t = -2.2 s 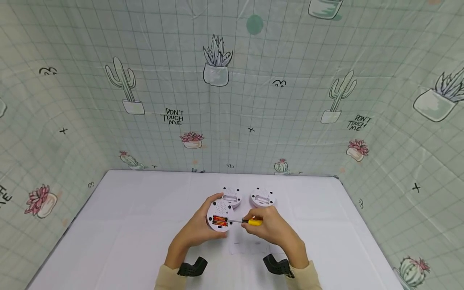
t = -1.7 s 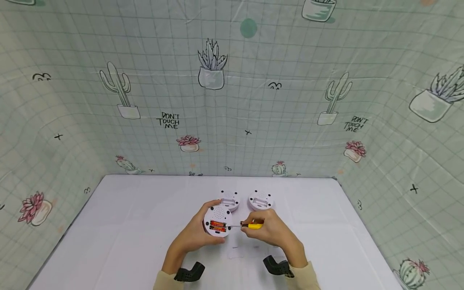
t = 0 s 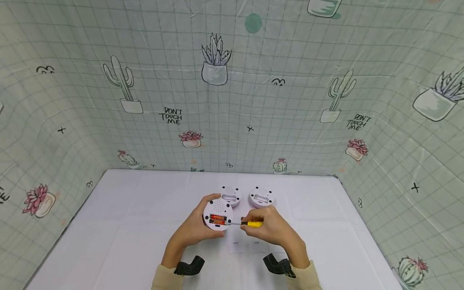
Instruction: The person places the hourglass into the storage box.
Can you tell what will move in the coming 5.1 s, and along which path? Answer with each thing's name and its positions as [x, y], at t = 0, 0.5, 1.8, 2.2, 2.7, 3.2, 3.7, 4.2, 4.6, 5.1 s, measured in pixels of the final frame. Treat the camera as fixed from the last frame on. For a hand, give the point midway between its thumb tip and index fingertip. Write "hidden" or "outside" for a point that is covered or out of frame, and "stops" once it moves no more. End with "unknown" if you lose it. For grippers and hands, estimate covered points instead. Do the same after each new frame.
round white plastic device: [218, 214] [219, 217] [217, 216] [215, 214] [215, 213] [216, 212] [215, 210] [213, 208] stops
yellow-handled screwdriver: [246, 224] [245, 226] [244, 225] [245, 223] [245, 222] [246, 222] [249, 219] [284, 214] [303, 215] [313, 223]
red and orange battery: [218, 222] [218, 224] [217, 223] [214, 221] [214, 221] [215, 220] [214, 217] [212, 216] stops
red and orange battery: [218, 217] [219, 220] [217, 219] [215, 217] [215, 217] [215, 216] [214, 213] [212, 211] stops
left hand: [224, 213] [224, 214] [224, 213] [222, 212] [222, 212] [223, 211] [221, 209] [219, 205] stops
right hand: [243, 226] [243, 228] [242, 228] [242, 226] [242, 225] [243, 224] [246, 221] [280, 213] [300, 214] [311, 222]

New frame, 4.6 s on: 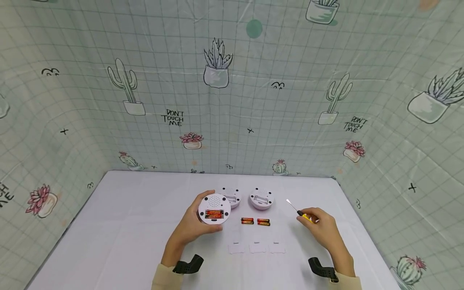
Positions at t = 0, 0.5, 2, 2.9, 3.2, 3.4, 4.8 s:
round white plastic device: [215, 209] [212, 207] [214, 207] [218, 209] [217, 209] [216, 209] [205, 206]
yellow-handled screwdriver: [302, 214] [312, 223] [314, 226] [314, 230] stops
red and orange battery: [214, 216] [211, 214] [214, 215] [218, 216] [217, 216] [216, 215] [230, 215]
left hand: [221, 208] [219, 206] [220, 206] [224, 207] [223, 207] [223, 207] [212, 204]
right hand: [299, 214] [310, 222] [311, 223] [240, 205] [227, 212] [226, 214] [237, 216]

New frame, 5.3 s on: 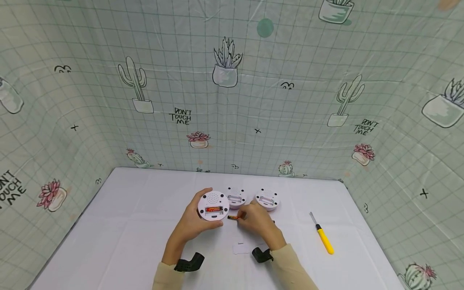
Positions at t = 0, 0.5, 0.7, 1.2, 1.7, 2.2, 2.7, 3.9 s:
red and orange battery: [213, 209] [215, 210] [215, 210] [217, 211] [220, 213] [220, 214] [223, 211] [234, 222]
right hand: [241, 218] [241, 215] [242, 211] [235, 199] [227, 210] [226, 211] [230, 210] [238, 221]

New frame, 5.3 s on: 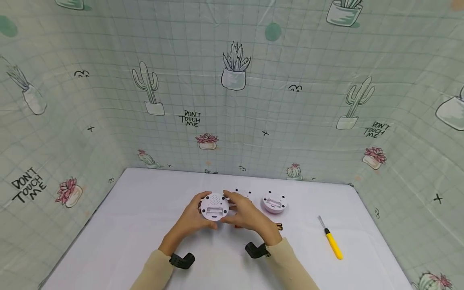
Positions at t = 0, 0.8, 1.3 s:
round white plastic device: [215, 207] [208, 197] [205, 196]
left hand: [217, 206] [208, 196] [204, 196]
right hand: [223, 204] [215, 197] [212, 196]

